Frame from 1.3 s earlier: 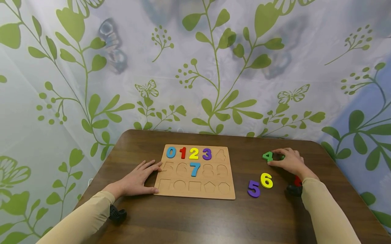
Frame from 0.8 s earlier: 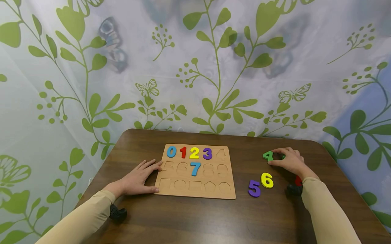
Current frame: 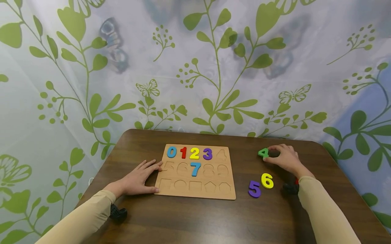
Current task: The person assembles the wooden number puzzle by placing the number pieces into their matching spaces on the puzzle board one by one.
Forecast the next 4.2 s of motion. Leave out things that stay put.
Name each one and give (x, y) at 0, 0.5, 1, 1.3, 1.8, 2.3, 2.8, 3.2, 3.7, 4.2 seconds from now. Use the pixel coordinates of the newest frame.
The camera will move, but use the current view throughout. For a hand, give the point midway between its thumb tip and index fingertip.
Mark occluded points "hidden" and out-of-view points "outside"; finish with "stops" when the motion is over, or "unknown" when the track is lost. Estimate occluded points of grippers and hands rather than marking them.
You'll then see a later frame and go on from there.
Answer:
green wooden number 4: (264, 153) (248, 151) (236, 149) (230, 149) (224, 152) stops
right hand: (269, 154) (253, 152) (241, 151) (235, 151) (228, 154) stops

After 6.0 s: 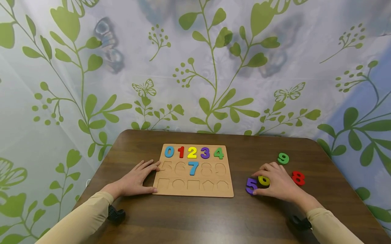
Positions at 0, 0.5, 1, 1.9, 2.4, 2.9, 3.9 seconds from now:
purple wooden number 5: (251, 186) (249, 186) (249, 186) (246, 182) (227, 171) (205, 169) (178, 168)
right hand: (255, 187) (251, 187) (251, 188) (249, 184) (230, 173) (208, 171) (181, 169)

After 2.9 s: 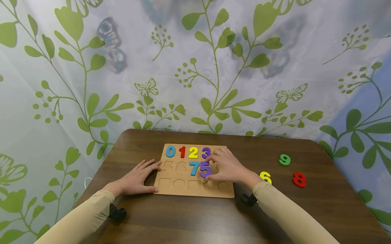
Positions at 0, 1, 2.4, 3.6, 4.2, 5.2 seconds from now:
purple wooden number 5: (206, 169) (179, 167) (168, 168) stops
right hand: (209, 171) (182, 169) (171, 169) (187, 161) (235, 168) (269, 180)

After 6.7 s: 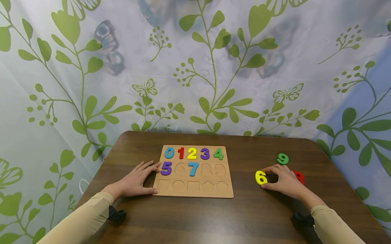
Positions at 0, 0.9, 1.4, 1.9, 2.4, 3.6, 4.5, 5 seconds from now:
yellow wooden number 6: (261, 178) (257, 175) (232, 167) (207, 169) (190, 171) (179, 169) stops
right hand: (265, 180) (260, 177) (236, 170) (211, 171) (193, 172) (183, 171) (184, 169) (209, 159)

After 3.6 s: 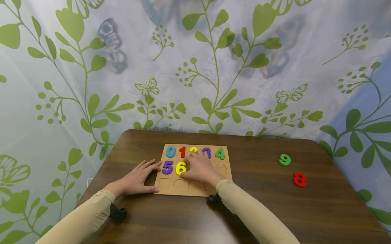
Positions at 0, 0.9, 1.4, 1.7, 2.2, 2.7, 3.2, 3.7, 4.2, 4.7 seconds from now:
right hand: (184, 170) (185, 169) (211, 159) (231, 156) (255, 160) (289, 171) (304, 178) (307, 179) stops

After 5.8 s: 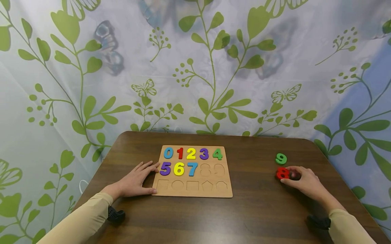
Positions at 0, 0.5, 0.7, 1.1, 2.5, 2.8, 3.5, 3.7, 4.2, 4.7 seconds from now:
red wooden number 8: (282, 174) (257, 168) (247, 167) (233, 165) (207, 169) stops
right hand: (288, 175) (261, 170) (251, 169) (237, 168) (210, 171) (209, 171) (209, 172) (209, 172) (210, 171) (211, 169)

